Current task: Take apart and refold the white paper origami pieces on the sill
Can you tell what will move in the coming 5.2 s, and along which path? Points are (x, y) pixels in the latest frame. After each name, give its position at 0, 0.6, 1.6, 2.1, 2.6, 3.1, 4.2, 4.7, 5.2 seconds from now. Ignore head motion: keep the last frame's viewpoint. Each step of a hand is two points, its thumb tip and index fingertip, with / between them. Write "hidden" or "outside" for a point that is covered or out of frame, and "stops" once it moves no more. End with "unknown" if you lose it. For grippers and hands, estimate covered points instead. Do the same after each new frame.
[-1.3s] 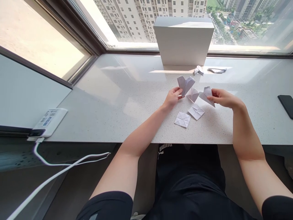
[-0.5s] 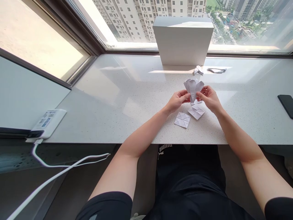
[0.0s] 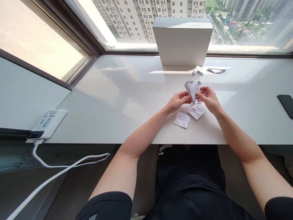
white origami heart: (191, 90) (190, 91) (200, 80) stops
white origami heart: (195, 90) (195, 91) (201, 79) stops
folded white paper square: (190, 102) (190, 102) (190, 102) (190, 102) (190, 102) (191, 102) (190, 98) (184, 92) (189, 96)
folded white paper square: (196, 112) (196, 112) (196, 112) (196, 112) (196, 112) (196, 112) (196, 112) (194, 111) (192, 99)
left hand: (193, 95)/(196, 96) (192, 94)/(195, 99) (194, 107)/(196, 107) (195, 108)/(196, 107) (194, 107)/(196, 106) (190, 102)/(193, 99) (190, 96)/(187, 98) (184, 90)/(181, 92) (188, 94)/(185, 99)
right hand: (194, 93)/(198, 90) (194, 93)/(196, 90) (199, 84)/(207, 80) (201, 83)/(205, 77) (203, 83)/(207, 80) (202, 93)/(204, 92) (191, 97)/(197, 94) (194, 119)/(194, 113) (192, 97)/(193, 96)

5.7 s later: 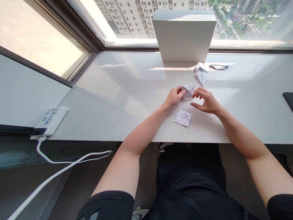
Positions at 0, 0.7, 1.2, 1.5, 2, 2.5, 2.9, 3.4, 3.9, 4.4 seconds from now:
folded white paper square: (188, 91) (186, 90) (186, 89) (188, 92) (190, 93) stops
folded white paper square: (183, 119) (183, 114) (188, 104) (194, 88) (190, 88) (193, 93) stops
left hand: (186, 91)/(185, 93) (183, 89)/(185, 90) (184, 88)/(185, 89) (187, 89)/(186, 90) (186, 84)/(187, 89) (192, 92)/(189, 95) (188, 95)/(187, 95) (186, 97)/(185, 99) stops
right hand: (189, 105)/(191, 100) (187, 122)/(185, 116) (194, 101)/(195, 102) (200, 89)/(200, 90) (196, 95)/(195, 95) (193, 92)/(198, 92) (194, 95)/(197, 94) (194, 96)/(197, 95) (195, 93)/(196, 97) (194, 95)/(195, 97)

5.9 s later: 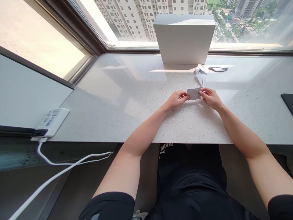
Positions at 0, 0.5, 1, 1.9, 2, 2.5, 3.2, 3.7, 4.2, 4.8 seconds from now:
white origami heart: (201, 80) (201, 80) (201, 80) (201, 80) (201, 80) (201, 80) (201, 80) (201, 80) (197, 91) (199, 111)
white origami heart: (202, 79) (202, 79) (202, 79) (202, 79) (202, 79) (202, 79) (202, 79) (202, 79) (198, 90) (201, 110)
folded white paper square: (194, 94) (222, 80) (222, 80) (221, 81) (221, 81) (221, 81) (221, 81) (221, 81) (221, 81) hidden
folded white paper square: (194, 94) (222, 80) (222, 80) (221, 80) (221, 80) (221, 80) (221, 80) (221, 80) (221, 80) hidden
folded white paper square: (194, 94) (222, 80) (222, 80) (221, 80) (221, 80) (221, 80) (221, 80) (221, 80) (221, 80) hidden
small white origami figure: (200, 70) (200, 70) (200, 70) (200, 70) (200, 70) (200, 70) (200, 70) (200, 70) (193, 77) (187, 101)
long white origami piece: (218, 69) (218, 69) (218, 69) (218, 69) (218, 69) (218, 69) (218, 69) (216, 70) (208, 78) (197, 88)
left hand: (189, 97)/(189, 99) (189, 98)/(189, 98) (189, 97)/(189, 98) (186, 99)/(188, 95) (186, 99)/(187, 95) (186, 99)/(187, 95) (177, 82)/(176, 86) (178, 81)/(175, 90) (177, 79)/(175, 90) (191, 95)/(189, 87)
right hand: (196, 90)/(198, 93) (226, 81)/(226, 82) (226, 81)/(228, 79) (194, 101)/(194, 102) (194, 101)/(194, 102) (194, 102)/(193, 103) (234, 73)/(234, 73) (218, 67)/(221, 65) (190, 81)/(190, 73) (208, 81)/(207, 79)

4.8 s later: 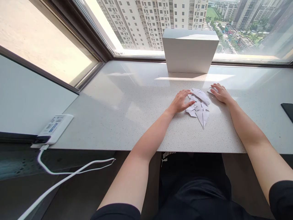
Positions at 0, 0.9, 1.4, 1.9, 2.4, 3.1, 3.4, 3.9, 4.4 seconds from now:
pile of white origami pieces: (198, 107) (196, 105) (194, 109) (198, 113) (197, 109) (195, 103) (197, 108) stops
left hand: (195, 102)/(193, 94) (195, 107)/(191, 92) (190, 92)/(186, 85) (197, 125)/(199, 99) (195, 114)/(197, 94) (192, 94)/(180, 75) (201, 110)/(189, 80) (200, 122)/(199, 96) (196, 118)/(197, 95)
right hand: (210, 89)/(209, 86) (196, 104)/(198, 91) (198, 101)/(194, 92) (206, 100)/(203, 87) (198, 111)/(194, 99) (200, 100)/(201, 101) (205, 99)/(201, 97) (197, 119)/(192, 100) (198, 110)/(194, 102)

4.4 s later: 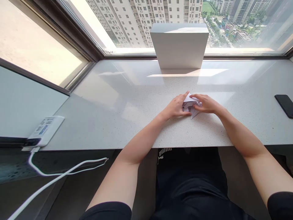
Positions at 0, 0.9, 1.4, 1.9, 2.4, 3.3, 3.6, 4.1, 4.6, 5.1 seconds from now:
pile of white origami pieces: (191, 105) (192, 97) (191, 95) (192, 100) (194, 102) (194, 104) (193, 104) (193, 104) (192, 102) (191, 100)
left hand: (190, 114)/(191, 91) (184, 96)/(185, 87) (172, 84)/(172, 84) (184, 92)/(183, 86) (185, 105)/(192, 92) (190, 104)/(186, 89) (192, 106)/(186, 90) (193, 104)/(186, 90) (193, 104)/(185, 89) (202, 114)/(196, 95)
right hand: (192, 106)/(187, 98) (199, 93)/(195, 84) (198, 92)/(197, 82) (197, 106)/(193, 97) (200, 98)/(198, 91) (198, 93)/(195, 89) (205, 114)/(201, 99) (200, 104)/(198, 96) (198, 108)/(196, 95) (204, 98)/(199, 88)

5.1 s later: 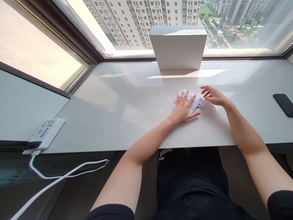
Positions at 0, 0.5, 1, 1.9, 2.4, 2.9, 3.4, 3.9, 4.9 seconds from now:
pile of white origami pieces: (190, 101) (169, 93) (126, 94) (125, 96) (125, 96) (127, 95) (137, 95) (168, 97) (186, 104)
left hand: (202, 115)/(196, 95) (183, 95)/(176, 89) (137, 91)/(128, 88) (168, 95)/(167, 90) (167, 94)/(167, 90) (122, 88)/(113, 88) (139, 88)/(129, 87) (168, 93)/(162, 87) (183, 95)/(179, 91)
right hand: (204, 98)/(199, 89) (202, 95)/(199, 93) (220, 90)/(218, 87) (214, 91)/(212, 90) (214, 91)/(212, 89) (213, 91)/(212, 89) (214, 91)/(212, 90) (214, 91)/(212, 90) (202, 95)/(199, 93)

